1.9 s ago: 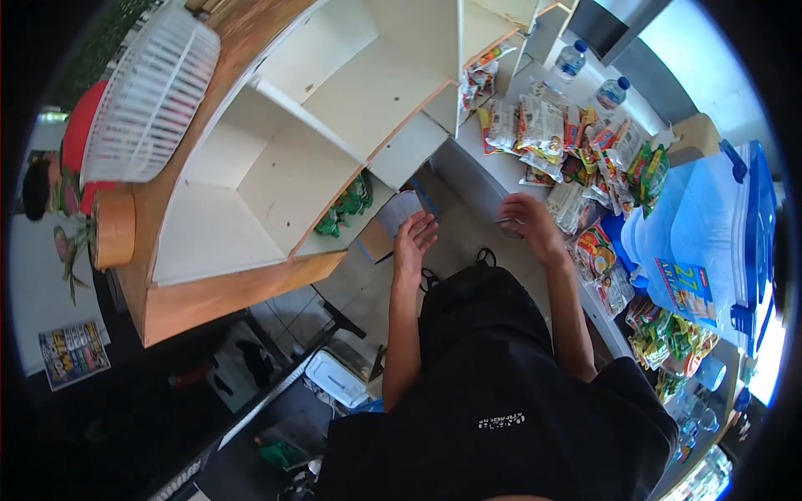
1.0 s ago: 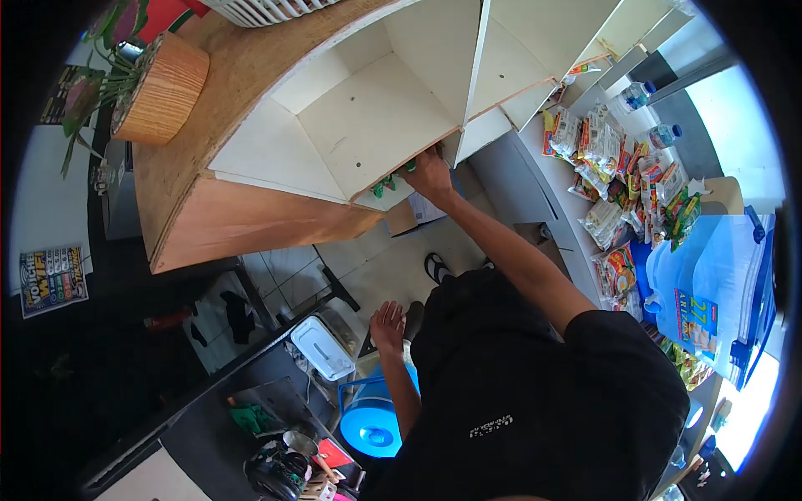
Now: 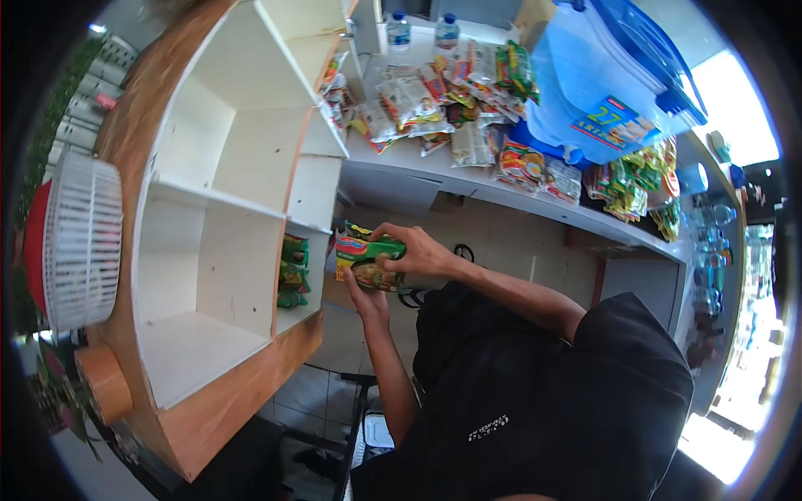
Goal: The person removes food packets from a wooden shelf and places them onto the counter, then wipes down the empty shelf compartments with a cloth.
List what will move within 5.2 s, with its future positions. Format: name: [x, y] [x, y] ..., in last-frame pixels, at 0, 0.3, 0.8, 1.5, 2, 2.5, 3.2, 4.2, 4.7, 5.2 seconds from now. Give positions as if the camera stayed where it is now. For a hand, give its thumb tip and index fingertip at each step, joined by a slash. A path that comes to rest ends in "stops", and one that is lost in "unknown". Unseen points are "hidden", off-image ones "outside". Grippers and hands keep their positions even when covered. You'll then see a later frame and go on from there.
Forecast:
green noodle packets: [368, 259] [432, 225] [484, 136] [472, 127] [474, 127] [474, 127] [474, 127] [474, 127] [474, 127] hidden
green Soto Mie noodle packets: [292, 278] [292, 278] [292, 278] [292, 278] [292, 278] [292, 278] hidden [305, 262] [398, 213] [464, 122]
left hand: [343, 269]/[354, 255] [414, 231]/[404, 224] [479, 136]/[459, 141] [465, 148]/[447, 142] [420, 237]/[420, 234] [379, 338]/[384, 328] [358, 356]/[365, 345] [348, 328]/[357, 318] [377, 219]/[382, 212] [456, 114]/[431, 119]
right hand: [387, 263]/[378, 240] [451, 218]/[453, 195] [515, 141]/[512, 137] [496, 159]/[499, 130] [477, 180]/[470, 170] [317, 276]/[301, 251] [274, 284]/[263, 261] [315, 271]/[316, 241] [413, 212]/[409, 192] [504, 119]/[495, 113]

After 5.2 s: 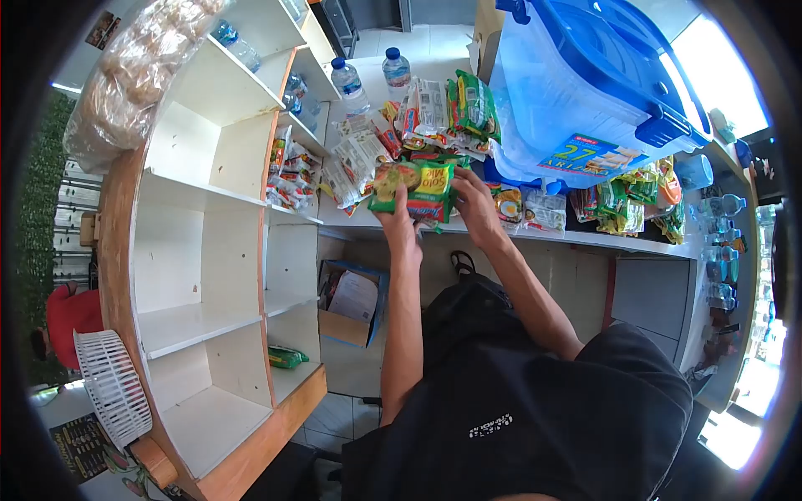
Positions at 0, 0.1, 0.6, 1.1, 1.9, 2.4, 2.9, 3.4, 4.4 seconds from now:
green Soto Mie noodle packets: [412, 190] [420, 175] [429, 166] [426, 168] [413, 166] stops
green noodle packet: [287, 358] [287, 358] [287, 358] [287, 358] [287, 358] [287, 358] [287, 358] [287, 358] [349, 320]
left hand: [401, 186]/[383, 188] [412, 173]/[391, 177] [425, 172]/[406, 172] [418, 175]/[404, 173] [401, 174]/[389, 170] [394, 181]/[389, 181] [355, 269]/[363, 262] [321, 364]/[321, 359] [331, 335]/[334, 325]
right hand: [454, 182]/[447, 169] [461, 175]/[458, 160] [444, 183]/[465, 148] [441, 188]/[461, 150] [428, 192]/[439, 151] [431, 194]/[451, 150] [404, 236]/[401, 231] [298, 364]/[292, 346] [356, 325]/[354, 314]

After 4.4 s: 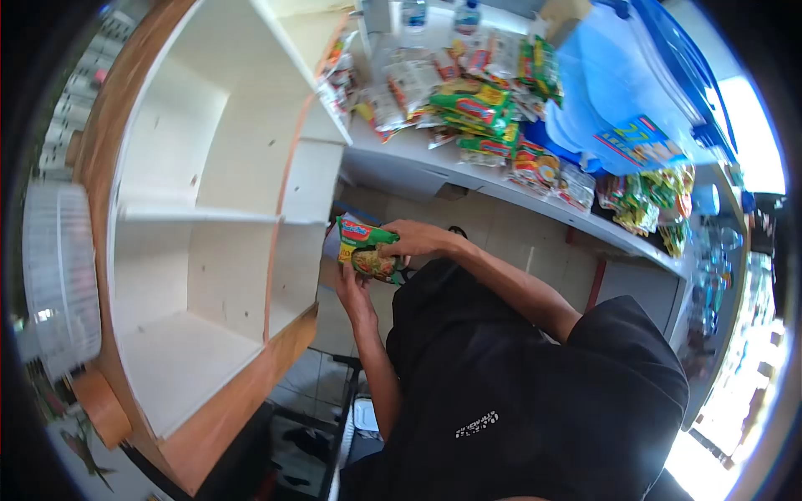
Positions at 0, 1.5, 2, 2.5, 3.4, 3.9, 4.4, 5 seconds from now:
green noodle packet: [370, 249] [532, 161] stops
white noodle packets: hidden hidden hidden hidden [346, 54] [351, 43] [365, 54] [384, 52]
left hand: [344, 264]/[346, 254] [500, 174]/[499, 171] [410, 159]/[414, 161] [361, 95]/[341, 97] [350, 101]/[340, 108] [351, 102]/[344, 108] [344, 102]/[348, 100] [334, 96]/[338, 88]
right hand: [382, 253]/[377, 243] [554, 176]/[566, 165] [486, 136]/[487, 126] [358, 62]/[361, 61] [333, 49]/[331, 57] [330, 47]/[335, 56] [363, 46]/[366, 53] [403, 49]/[404, 52]

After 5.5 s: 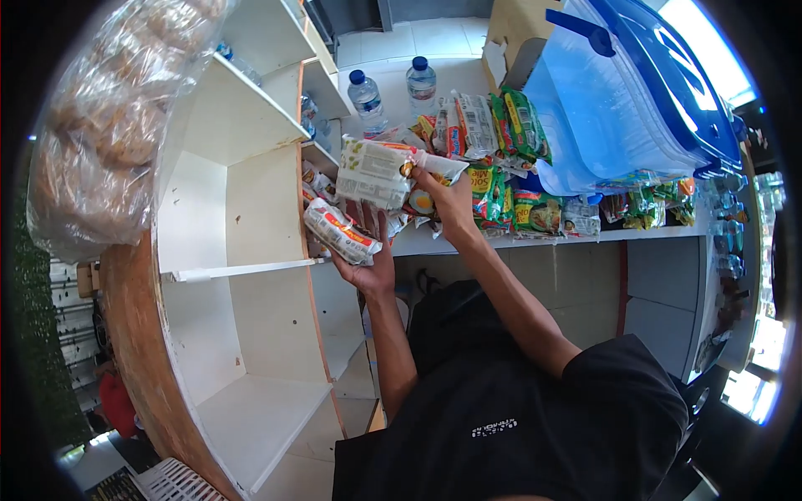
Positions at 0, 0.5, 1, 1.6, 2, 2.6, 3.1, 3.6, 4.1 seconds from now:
white noodle packets: [392, 175] [495, 207] [572, 252] [555, 223] [542, 202] [541, 204] hidden hidden hidden
white noodle packets: [341, 232] [419, 205] [510, 236] [479, 242] [487, 243] [502, 227] [536, 202] stops
left hand: [328, 248]/[336, 211] [403, 217]/[414, 188] [499, 239]/[502, 223] [469, 245]/[472, 232] [479, 247]/[477, 235] [492, 235]/[497, 227] [537, 221]/[525, 222] [541, 218]/[530, 223] [427, 256]/[442, 258]
right hand: [415, 173]/[417, 167] [514, 222]/[519, 209] [571, 264]/[565, 248] [560, 228]/[556, 217] [550, 205]/[552, 204] [564, 219]/[554, 220] [568, 226]/[558, 226] [551, 228]/[549, 222] [505, 274]/[501, 271]

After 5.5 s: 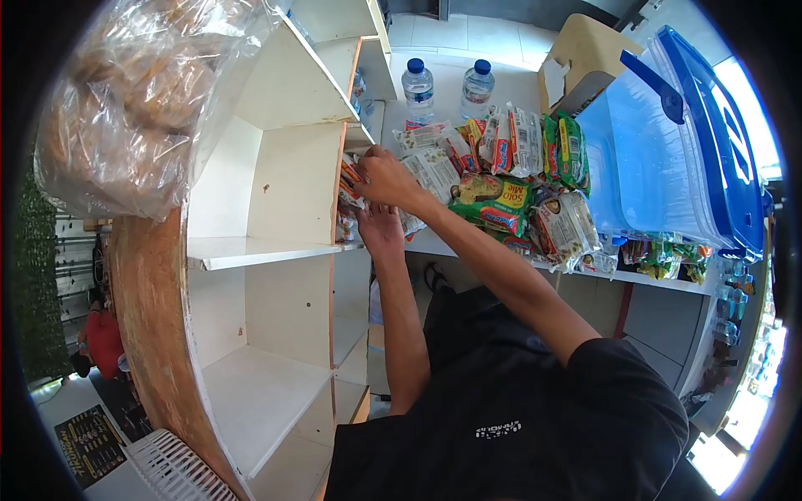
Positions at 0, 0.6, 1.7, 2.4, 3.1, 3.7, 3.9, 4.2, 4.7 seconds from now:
white noodle packets: [352, 179] [369, 180] [625, 309] [689, 292] [696, 274] [693, 271] [693, 271] [693, 271] hidden
left hand: [352, 205]/[364, 189] [380, 223]/[390, 209] [618, 319]/[594, 282] [653, 307]/[646, 298] [643, 300]/[634, 292] [626, 301]/[617, 305] [604, 292]/[595, 304] [543, 272]/[540, 286] [395, 239]/[386, 232]
right hand: [355, 185]/[365, 172] [372, 194]/[393, 164] [626, 323]/[611, 300] [683, 293]/[679, 291] [691, 273]/[684, 269] [672, 294]/[664, 290] [645, 296]/[634, 299] [614, 302]/[610, 308] [389, 220]/[387, 200]

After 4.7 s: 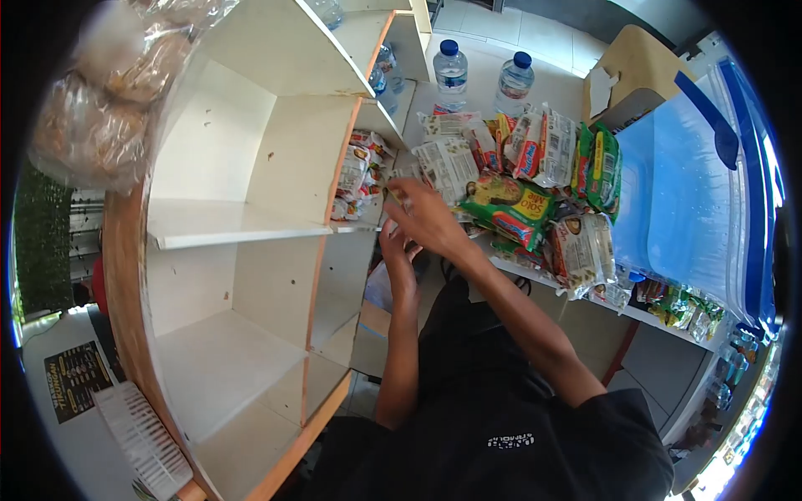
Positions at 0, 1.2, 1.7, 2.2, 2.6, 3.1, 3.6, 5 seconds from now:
white and red noodle packets: [356, 188] [362, 172] [399, 252] [389, 270] [392, 269] [396, 272] [407, 286] [619, 411]
white and red noodle packets: hidden hidden [358, 176] [352, 180] [353, 183] [356, 173] [414, 187] [648, 441]
left hand: [397, 228]/[391, 219] [370, 232]/[395, 220] [380, 243]/[408, 228] [371, 267]/[404, 255] [375, 266]/[407, 256] [372, 266]/[408, 257] [388, 257]/[423, 242] [631, 381]/[627, 386]
right hand: [391, 208]/[393, 186] [350, 188]/[369, 152] [385, 214]/[391, 196] [363, 194]/[358, 183] [359, 187]/[361, 184] [349, 179]/[351, 175] [431, 221]/[440, 220] [625, 445]/[637, 437]

